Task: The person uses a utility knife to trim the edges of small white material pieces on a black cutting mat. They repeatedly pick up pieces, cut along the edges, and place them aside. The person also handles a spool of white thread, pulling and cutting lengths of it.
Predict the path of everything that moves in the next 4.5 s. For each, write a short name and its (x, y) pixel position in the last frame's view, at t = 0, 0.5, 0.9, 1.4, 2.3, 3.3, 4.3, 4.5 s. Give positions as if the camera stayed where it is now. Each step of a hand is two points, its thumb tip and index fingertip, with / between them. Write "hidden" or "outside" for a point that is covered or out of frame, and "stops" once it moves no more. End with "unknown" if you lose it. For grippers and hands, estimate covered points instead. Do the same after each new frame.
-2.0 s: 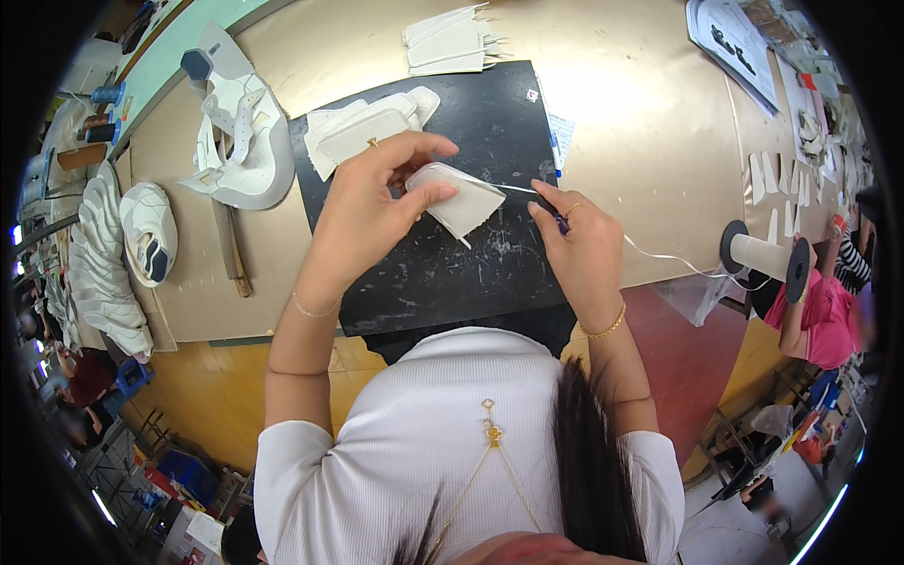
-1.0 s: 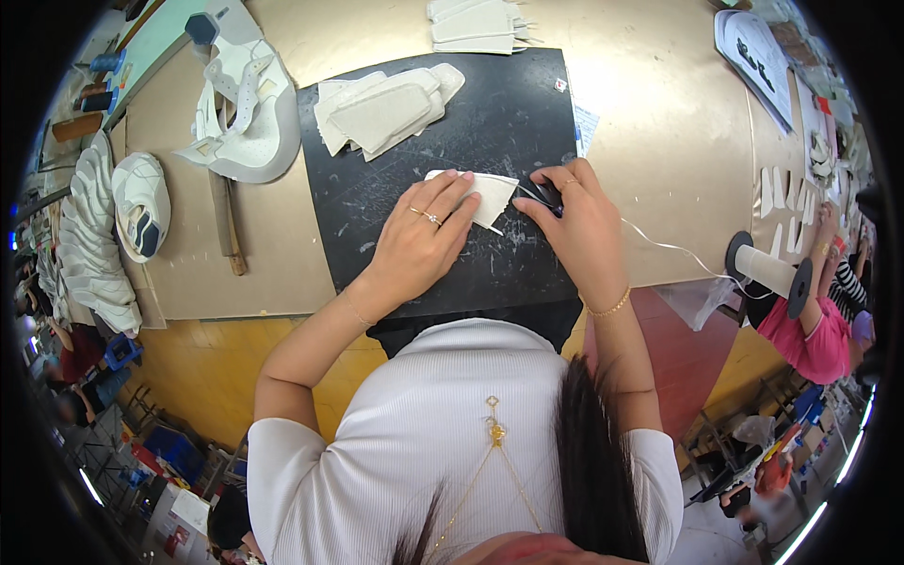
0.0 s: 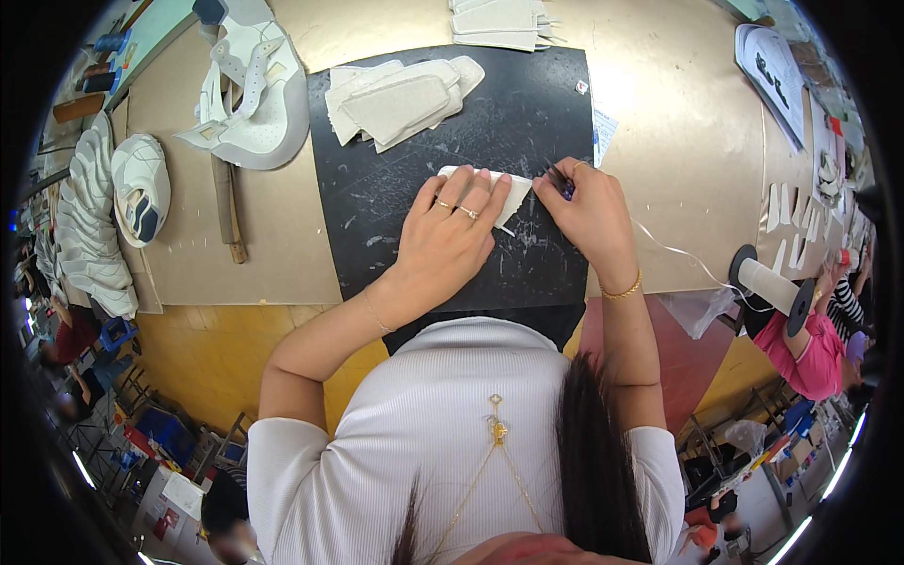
white fabric piece: (506, 196) (499, 196) (486, 199) (479, 217) (481, 221) (496, 10) hidden hidden
white fabric piece: hidden hidden hidden hidden hidden hidden (274, 120) (355, 154)
purple-handled thread snips: (559, 181) (554, 182) (590, 210) (556, 261) (555, 241) (656, 225) (335, 270) (516, 158)
thin white tape strand: (654, 242) (655, 238) (668, 254) (641, 240) (636, 235) (698, 256) (286, 299) (340, 292)
white fabric piece: hidden hidden hidden hidden hidden hidden (322, 82) (304, 77)
left hand: (479, 228)/(510, 181) (475, 214)/(494, 172) (467, 203)/(449, 173) (467, 224)/(442, 208) (471, 235)/(456, 211) (452, 18)/outside (274, 115)/(272, 95) (352, 147)/(353, 120)
right hand: (536, 180)/(554, 183) (536, 181)/(553, 177) (574, 213)/(592, 185) (556, 228)/(537, 224) (558, 203)/(543, 204) (638, 215)/(644, 211) (322, 276)/(313, 273) (475, 180)/(476, 181)

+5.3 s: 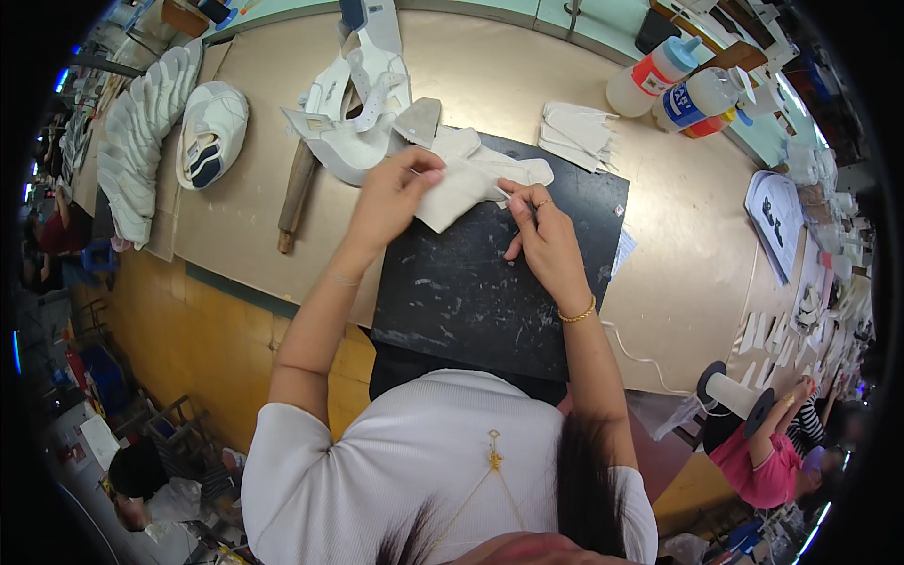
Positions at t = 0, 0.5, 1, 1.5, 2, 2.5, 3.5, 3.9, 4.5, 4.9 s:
white fabric piece: (452, 195) (505, 255) (495, 261) (495, 261) (497, 256) (500, 256) (504, 255) (523, 279) stops
purple-handled thread snips: (581, 266) (590, 276) (545, 247) (503, 222) (536, 239) (568, 256) (559, 252) (565, 251) (562, 299) hidden
thin white tape strand: (621, 346) (567, 309) (623, 337) (622, 339) (588, 311) (645, 347) stops
left hand: (438, 176)/(438, 166) (496, 257)/(503, 238) (473, 276)/(484, 254) (476, 278)/(478, 250) (474, 276)/(479, 245) (473, 275)/(482, 230) (477, 278)/(493, 241) (509, 280)/(532, 263) stops
right hand: (513, 197)/(512, 208) (552, 259)/(551, 265) (486, 230)/(500, 236) (485, 229)/(500, 238) (539, 246)/(550, 257) (543, 252)/(560, 261) (542, 250)/(556, 255) (548, 249)/(559, 244) (565, 292)/(551, 265) (568, 295)/(549, 266)

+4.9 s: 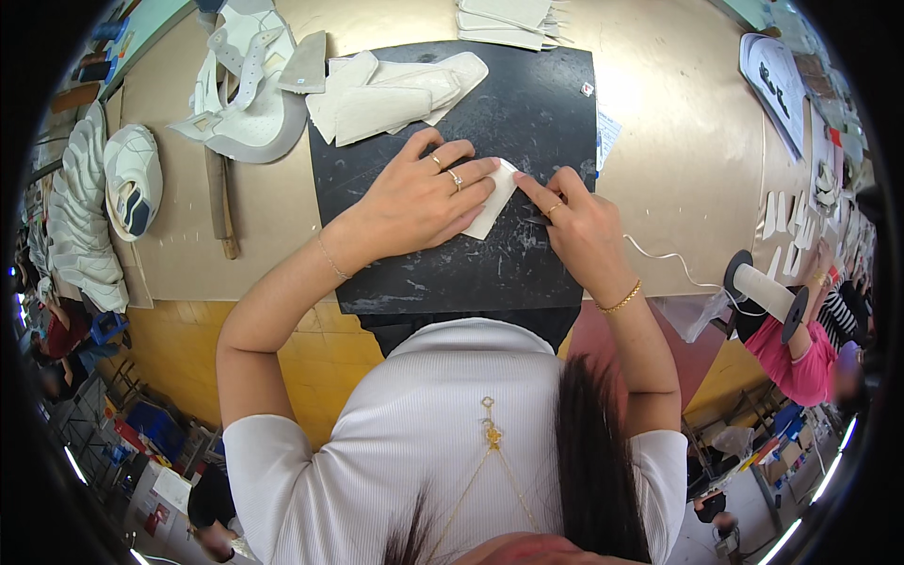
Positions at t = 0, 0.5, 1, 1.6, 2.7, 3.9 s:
thin white tape strand: (655, 256) (656, 256) (655, 261) (634, 269) (632, 270) (635, 277)
left hand: (469, 207)/(486, 182) (463, 207)/(483, 179) (474, 202)/(489, 174) (471, 200)/(487, 174) (469, 205)/(491, 172) (458, 224)/(507, 204)
right hand: (551, 206)/(517, 177) (551, 206)/(518, 176) (535, 198)/(532, 169) (522, 230)/(507, 189) (518, 233)/(501, 191) (536, 248)/(512, 215)

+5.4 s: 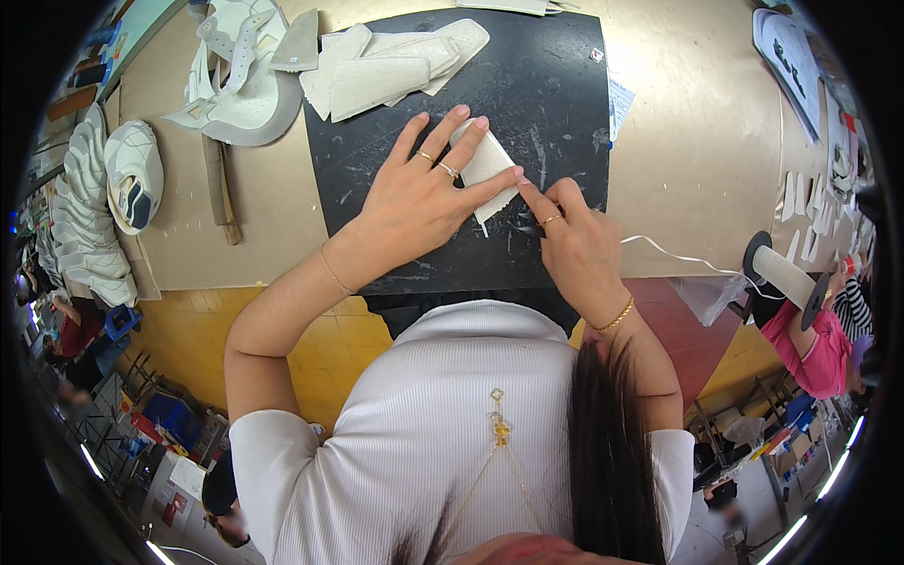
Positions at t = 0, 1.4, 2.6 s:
white fabric piece: (487, 169) (468, 198) outside
purple-handled thread snips: hidden (527, 253) (608, 215)
thin white tape strand: (655, 246) (622, 213) (689, 238)
left hand: (477, 197)/(509, 162) (466, 195)/(453, 176) (410, 12)/outside
right hand: (550, 220)/(521, 182) (532, 220)/(501, 197) (579, 218)/(588, 189)

